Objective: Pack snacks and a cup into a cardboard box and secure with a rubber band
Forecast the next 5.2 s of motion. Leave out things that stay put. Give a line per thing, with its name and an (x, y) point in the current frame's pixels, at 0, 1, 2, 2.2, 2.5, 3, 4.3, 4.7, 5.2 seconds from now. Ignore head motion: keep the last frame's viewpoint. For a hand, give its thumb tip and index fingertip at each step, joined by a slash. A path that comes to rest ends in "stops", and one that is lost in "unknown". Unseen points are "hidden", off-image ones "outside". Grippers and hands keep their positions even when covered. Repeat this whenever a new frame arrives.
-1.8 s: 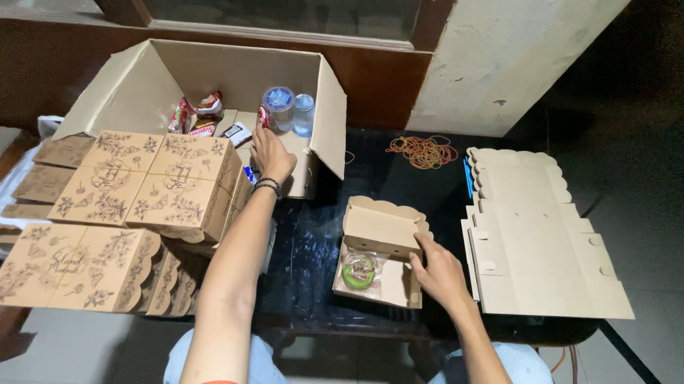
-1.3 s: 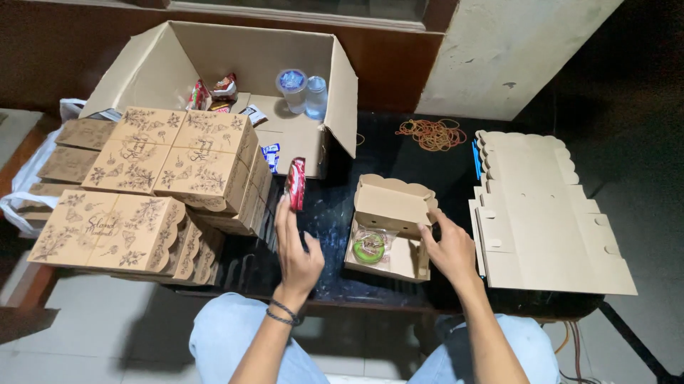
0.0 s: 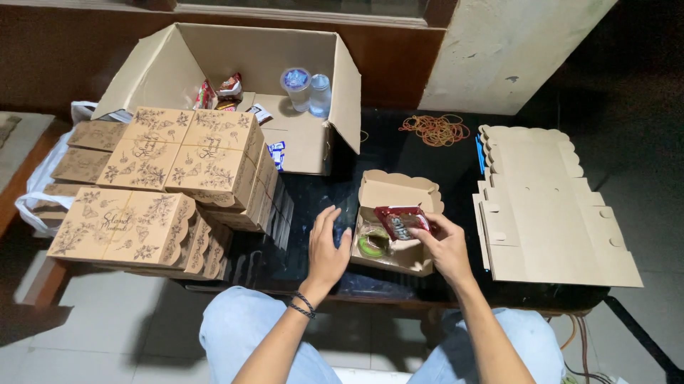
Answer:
red Garuda Pilus snack packet: (402, 223) (380, 246) (377, 233) (380, 247) (395, 234) (381, 243) (378, 242) (387, 254) (387, 254)
left hand: (349, 233)/(340, 211) (367, 242)/(352, 220) (367, 232)/(368, 217) (374, 243)/(369, 212) (354, 230)/(350, 210) (390, 262)/(388, 251) (386, 253)/(380, 244) (311, 137)/(304, 118) (307, 94)/(266, 67)
right hand: (410, 229)/(415, 213) (389, 246)/(387, 229) (397, 241)/(399, 219) (387, 253)/(389, 226) (400, 240)/(409, 220) (383, 253)/(395, 222) (393, 245)/(396, 226) (454, 214)/(459, 204) (459, 216)/(472, 197)

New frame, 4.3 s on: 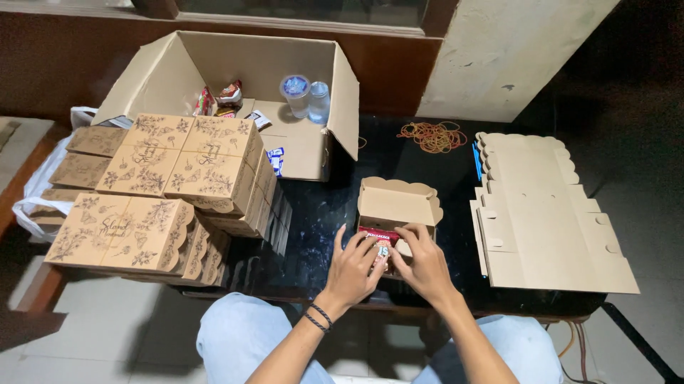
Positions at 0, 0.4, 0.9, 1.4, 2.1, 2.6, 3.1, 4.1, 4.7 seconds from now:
small floral-print cardboard snack box: (398, 235) (398, 235) (398, 235) (398, 235) (398, 235) (398, 235) (398, 235) (415, 258) (416, 257)
red Garuda Pilus snack packet: (377, 247) (388, 262) stops
sealed plastic water cup with blue lid: (296, 95) (296, 95) (298, 87) (294, 91) (406, 274) (464, 263) (431, 267) (431, 285) (431, 285)
left hand: (385, 259)/(380, 249) (312, 142)/(305, 123) (308, 100)/(268, 73) (304, 106)/(280, 88) (416, 294)/(393, 250) (375, 260)/(360, 236) (381, 259)/(362, 238) (384, 256)/(369, 239) (383, 256)/(368, 227)
right hand: (392, 251)/(396, 231) (453, 220)/(459, 209) (458, 222)/(471, 203) (454, 229)/(470, 209) (380, 303)/(433, 258) (446, 248)/(472, 231) (414, 262)/(437, 246) (444, 243)/(477, 232) (448, 245)/(447, 234)

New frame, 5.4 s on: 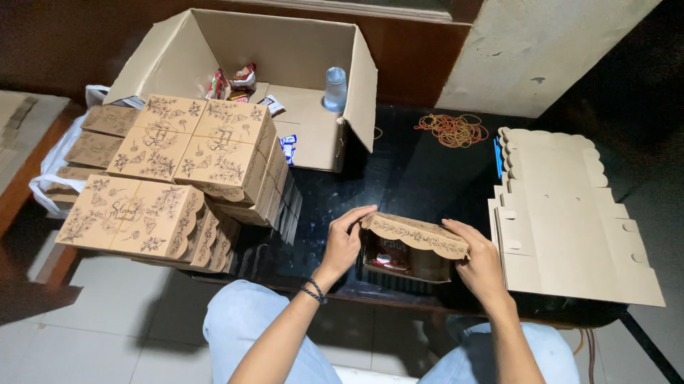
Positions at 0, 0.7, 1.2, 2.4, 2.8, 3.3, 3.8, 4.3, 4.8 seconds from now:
small floral-print cardboard snack box: (411, 247) (411, 245) (410, 232) (409, 229) (409, 228) (408, 228) (407, 228) (401, 231) (391, 235)
left hand: (358, 223)/(378, 210) (374, 276)/(389, 221) (367, 254)/(381, 218) (380, 258)/(379, 219) (378, 258)/(382, 220) (378, 259)/(383, 222) (384, 240)/(372, 202) (380, 244)/(367, 209) (370, 238)/(357, 203)
right hand: (461, 249)/(440, 221) (446, 288)/(442, 219) (443, 269)/(439, 215) (438, 241)/(455, 228) (439, 242)/(444, 234) (436, 244)/(449, 231) (436, 228)/(476, 203) (414, 232)/(443, 207) (434, 203)/(450, 190)

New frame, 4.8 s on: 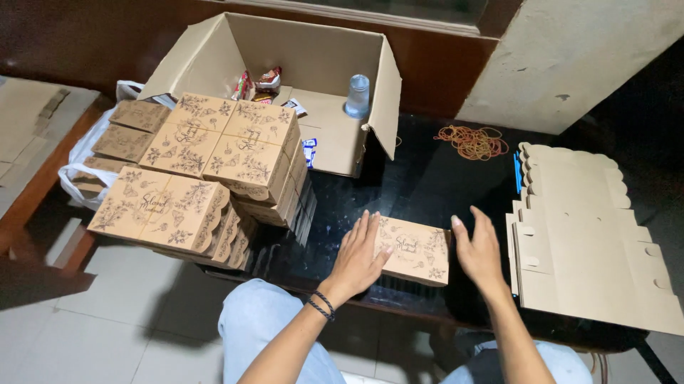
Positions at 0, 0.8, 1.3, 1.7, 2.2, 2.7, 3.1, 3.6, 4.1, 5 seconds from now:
small floral-print cardboard snack box: (413, 251) (402, 246) (411, 246) (412, 247) (403, 256) (400, 254) (397, 256) stops
yellow rubber band: (399, 141) (395, 140) (452, 200) (453, 262) (459, 259) (434, 261) (415, 267) (408, 264) (419, 256) (416, 263)
left hand: (390, 252)/(377, 215) (389, 247)/(379, 212) (393, 248)/(383, 212) (400, 253)/(396, 217) (403, 244)/(401, 221) (419, 273)/(420, 240) (408, 268)/(407, 270) (391, 235)/(395, 229) (395, 220)/(415, 223) (407, 222)/(403, 225)
right hand: (457, 220)/(473, 207) (402, 155)/(393, 146) (461, 203)/(457, 203) (452, 261)/(447, 242) (470, 250)/(463, 241) (442, 258)/(436, 246) (423, 264)/(413, 258) (432, 281)/(420, 261) (416, 297)/(459, 248) (402, 292)/(424, 254)

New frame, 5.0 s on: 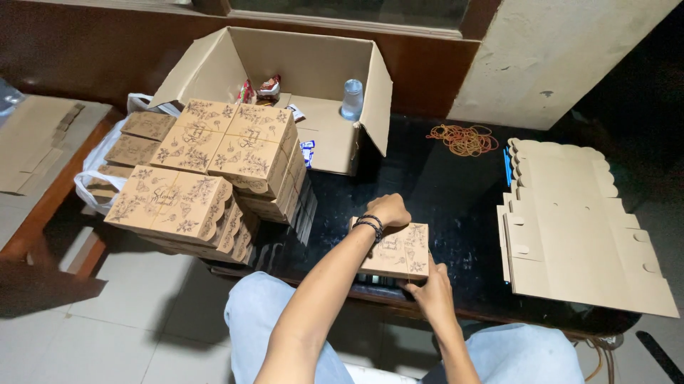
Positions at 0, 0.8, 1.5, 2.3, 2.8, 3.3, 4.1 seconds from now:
small floral-print cardboard snack box: (391, 251) (396, 255) (409, 252) (411, 261) (399, 245) stops
yellow rubber band: (409, 251) (411, 252) (418, 249) (420, 252) (400, 228) stops
left hand: (403, 215)/(399, 219) (402, 218)/(422, 223) (406, 216)/(429, 217) (400, 231)/(413, 223) (394, 241)/(380, 220) (376, 256)/(367, 228) (379, 252)/(372, 225)
right hand: (400, 283)/(420, 246) (411, 271)/(452, 235) (433, 271)/(440, 244) (431, 264)/(430, 251) (431, 240)/(425, 238) (413, 249)/(424, 227) (423, 253)/(429, 231)

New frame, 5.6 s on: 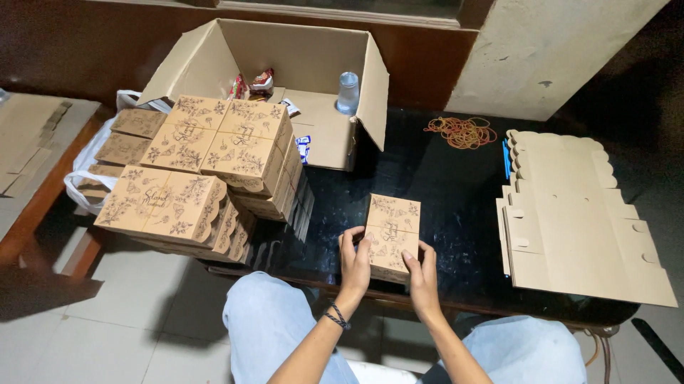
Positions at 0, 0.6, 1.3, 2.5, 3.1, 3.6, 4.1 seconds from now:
small floral-print cardboard snack box: (392, 237) (383, 246) (307, 243) (277, 241) stops
yellow rubber band: (392, 229) (382, 239) (311, 238) (281, 237) stops
left hand: (367, 237)/(365, 231) (363, 251)/(358, 242) (313, 257)/(289, 259) (295, 263)/(264, 278) (313, 260)/(308, 267) (377, 289)/(367, 286) (370, 245)/(365, 225)
right hand: (409, 254)/(414, 243) (403, 258)/(399, 236) (397, 253)/(396, 236) (388, 264)/(390, 247) (387, 266)/(390, 249) (404, 264)/(411, 243) (508, 237)/(547, 223)

